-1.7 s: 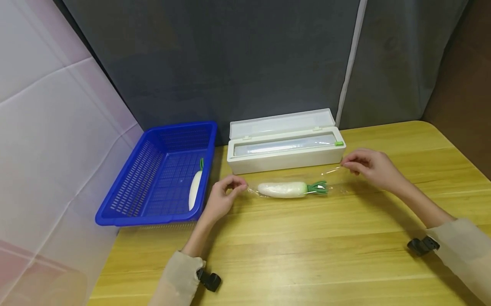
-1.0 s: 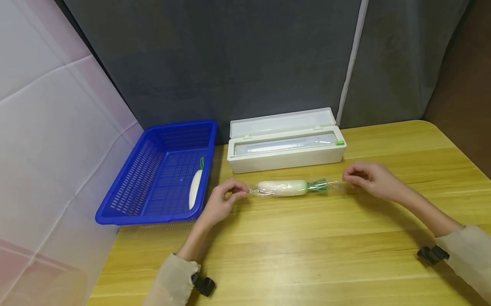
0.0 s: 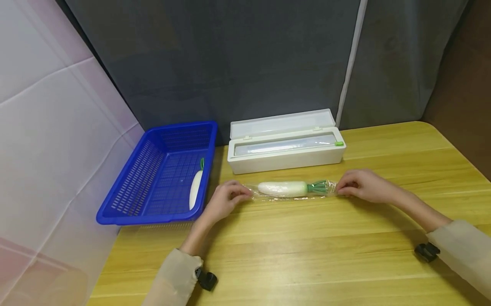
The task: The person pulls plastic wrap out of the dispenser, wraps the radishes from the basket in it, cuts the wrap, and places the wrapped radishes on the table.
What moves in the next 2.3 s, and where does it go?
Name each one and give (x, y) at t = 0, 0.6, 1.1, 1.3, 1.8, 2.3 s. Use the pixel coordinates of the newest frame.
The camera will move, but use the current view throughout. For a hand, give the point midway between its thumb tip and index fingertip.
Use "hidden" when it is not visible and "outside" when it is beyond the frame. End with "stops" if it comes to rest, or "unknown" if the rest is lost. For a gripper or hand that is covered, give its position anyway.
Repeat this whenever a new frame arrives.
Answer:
left hand: (240, 196) (243, 192) (246, 190) (244, 187) (247, 173) unknown
right hand: (326, 193) (323, 186) (323, 183) (320, 178) (311, 177) unknown

